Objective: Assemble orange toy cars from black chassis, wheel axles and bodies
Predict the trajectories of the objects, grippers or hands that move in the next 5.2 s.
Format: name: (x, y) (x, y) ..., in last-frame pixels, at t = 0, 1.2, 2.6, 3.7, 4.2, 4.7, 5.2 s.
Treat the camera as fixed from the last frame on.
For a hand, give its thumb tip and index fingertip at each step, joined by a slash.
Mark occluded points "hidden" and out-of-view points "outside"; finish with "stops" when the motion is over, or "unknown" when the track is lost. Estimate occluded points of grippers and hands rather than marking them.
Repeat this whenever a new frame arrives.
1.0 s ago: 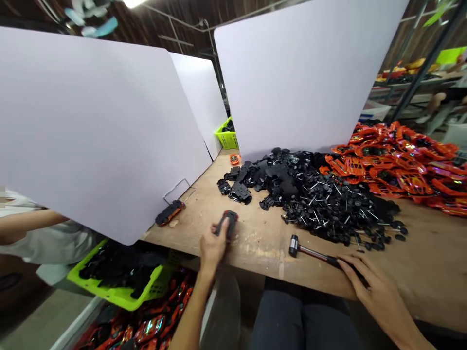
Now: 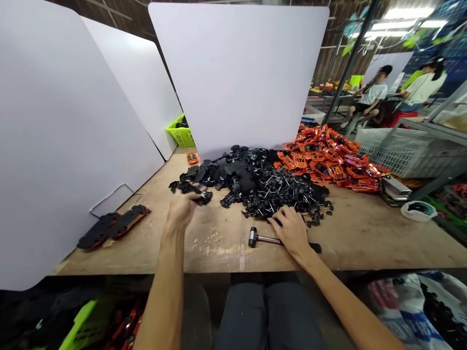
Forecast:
black toy car chassis: (196, 193) (251, 256) (255, 258) (252, 258) (249, 258) (261, 247) (262, 248)
orange toy car body: hidden hidden (352, 222) (255, 255) (251, 255) (261, 251) (262, 253)
left hand: (207, 197)/(199, 183) (241, 247)/(238, 245) (246, 241)/(248, 251) (250, 248)/(243, 255) (250, 249)/(241, 252) (261, 256)/(261, 250) (262, 258)/(263, 250)
right hand: (271, 217)/(274, 218) (315, 211)/(315, 210) (335, 229)/(337, 218) (261, 273)/(254, 253) (251, 285)/(249, 241) (267, 254)/(265, 243) (265, 249)/(265, 246)

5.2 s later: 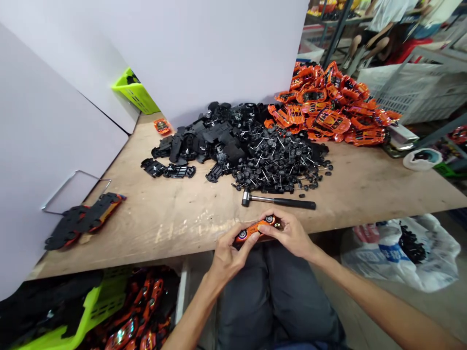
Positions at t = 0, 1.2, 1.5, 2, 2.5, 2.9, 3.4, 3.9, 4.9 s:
small hammer with black handle: (277, 201) (277, 201) (277, 201) (277, 201) (270, 204) (272, 209) (278, 217) (284, 209) (286, 204)
black toy car chassis: (257, 226) (250, 225) (250, 224) (258, 244) (237, 280) (226, 270) (230, 263) (237, 263) (252, 237)
orange toy car body: (257, 229) (251, 227) (251, 228) (260, 234) (239, 280) (230, 271) (234, 265) (239, 265) (252, 230)
left hand: (258, 235)/(258, 225) (253, 228)/(249, 220) (252, 226)/(253, 229) (267, 251)/(260, 229) (246, 269)/(258, 257) (242, 256)/(253, 247) (240, 254)/(251, 245) (242, 251)/(251, 243) (256, 237)/(256, 225)
right hand: (261, 226)/(260, 222) (262, 227)/(255, 221) (261, 229)/(259, 222) (263, 229)/(254, 226) (265, 205)/(266, 204) (275, 222)/(253, 212) (277, 224)/(254, 218) (281, 217)/(263, 208) (266, 230)/(261, 224)

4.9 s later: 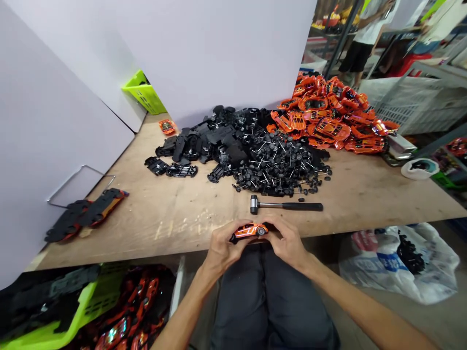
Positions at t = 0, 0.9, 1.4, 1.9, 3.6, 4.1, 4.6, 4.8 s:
black toy car chassis: (250, 236) (249, 224) (259, 239) (251, 236) (123, 190) stops
orange toy car body: (250, 230) (251, 230) (259, 244) (252, 231) (125, 194) stops
black toy car chassis: (156, 165) (156, 165) (156, 165) (156, 165) hidden (176, 185) (212, 220) (209, 227)
left hand: (254, 238)/(254, 226) (252, 239)/(253, 229) (265, 255)/(267, 244) (248, 239)/(248, 229) unknown
right hand: (264, 232)/(259, 226) (264, 234)/(259, 222) (269, 252)/(265, 242) (261, 234)/(260, 213) (275, 200)/(271, 199) (260, 170)/(261, 174) (227, 207)/(230, 205) (197, 240)/(200, 218)

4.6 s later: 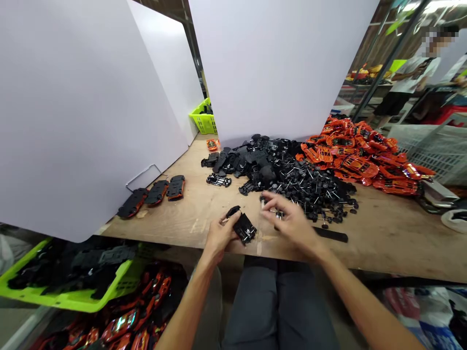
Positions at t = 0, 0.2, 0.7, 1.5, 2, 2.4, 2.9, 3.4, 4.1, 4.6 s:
black toy car chassis: (242, 225) (240, 229) (256, 228) (281, 240) (267, 240) (257, 239) (264, 231) (277, 231) (288, 234) (272, 226)
orange toy car body: hidden hidden hidden (376, 222) (273, 242) (265, 241) (267, 241) (276, 242) (281, 242) (270, 234)
left hand: (243, 214)/(239, 212) (236, 218)/(234, 219) (245, 223)/(243, 220) (273, 231)/(262, 234) (251, 224)/(258, 234) (262, 234)/(254, 240) (261, 239)/(254, 234) (273, 245)/(275, 239) (283, 247)/(280, 240) (273, 238)/(267, 232)
right hand: (263, 211)/(265, 211) (233, 236)/(238, 218) (343, 182)/(345, 174) (376, 223)/(371, 208) (274, 255)/(272, 233) (266, 256)/(261, 236) (273, 255)/(272, 227) (282, 244)/(280, 237) (283, 245)/(288, 234) (282, 237)/(277, 230)

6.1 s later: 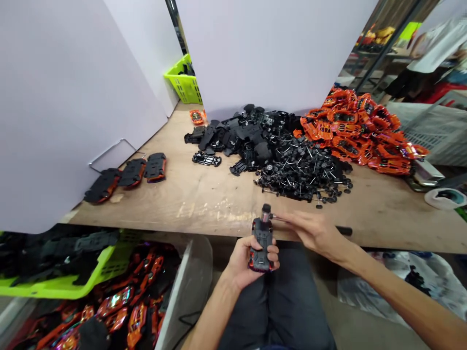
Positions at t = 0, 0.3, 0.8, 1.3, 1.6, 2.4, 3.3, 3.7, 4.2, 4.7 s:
small hammer with black handle: (293, 222) (289, 227) (286, 219) (302, 215) stops
black toy car chassis: (261, 244) (261, 247) (259, 245) (262, 250) (260, 231) (265, 228) (155, 170) stops
orange toy car body: (260, 248) (260, 251) (259, 248) (262, 254) (263, 225) (266, 224) (158, 175) stops
black toy car chassis: (207, 158) (207, 158) (207, 158) (207, 158) (207, 158) (207, 158) (204, 156) (219, 201) (244, 219) (243, 213)
left hand: (260, 248)/(271, 240) (258, 247)/(270, 239) (257, 246)/(271, 238) (268, 248)/(272, 248) (271, 238)/(262, 223) (268, 227)/(265, 215) (206, 148)/(187, 142) (231, 193)/(226, 190) (254, 215)/(247, 212) (251, 214)/(241, 210)
right hand: (293, 223)/(277, 214) (292, 226)/(271, 219) (288, 217)/(269, 210) (295, 214)/(284, 205) (284, 236)/(285, 215) (282, 224)/(280, 214) (310, 193)/(305, 192) (293, 185)/(291, 187) (288, 199)/(287, 202) (278, 191)/(278, 191)

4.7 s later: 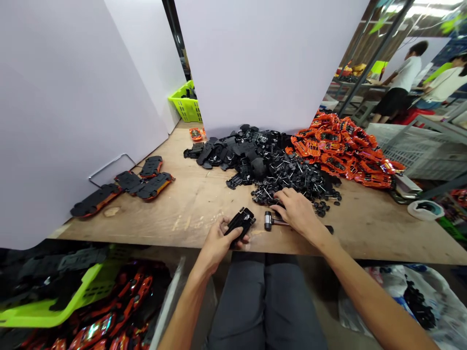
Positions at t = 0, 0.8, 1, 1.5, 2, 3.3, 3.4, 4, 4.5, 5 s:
black toy car chassis: (239, 225) (239, 224) (244, 225) (246, 225) (249, 217) (252, 223) (253, 223) (235, 234) stops
orange toy car body: hidden hidden hidden hidden hidden (359, 223) (357, 229) (257, 227) (233, 231) (234, 230)
left hand: (247, 225)/(237, 222) (234, 218)/(233, 217) (237, 217)/(239, 218) (237, 222)/(228, 213) (239, 218)/(231, 209) (245, 219)/(235, 209) (246, 219)/(235, 209) (229, 220)/(230, 220) (229, 223)/(226, 230) (231, 224)/(226, 231)
right hand: (272, 203)/(272, 203) (281, 204)/(279, 204) (258, 222)/(256, 222) (295, 192)/(296, 176) (321, 163)/(327, 140) (352, 208)/(343, 206) (351, 212)/(343, 210) (257, 239)/(256, 218) (233, 245)/(228, 226) (235, 244)/(230, 222)

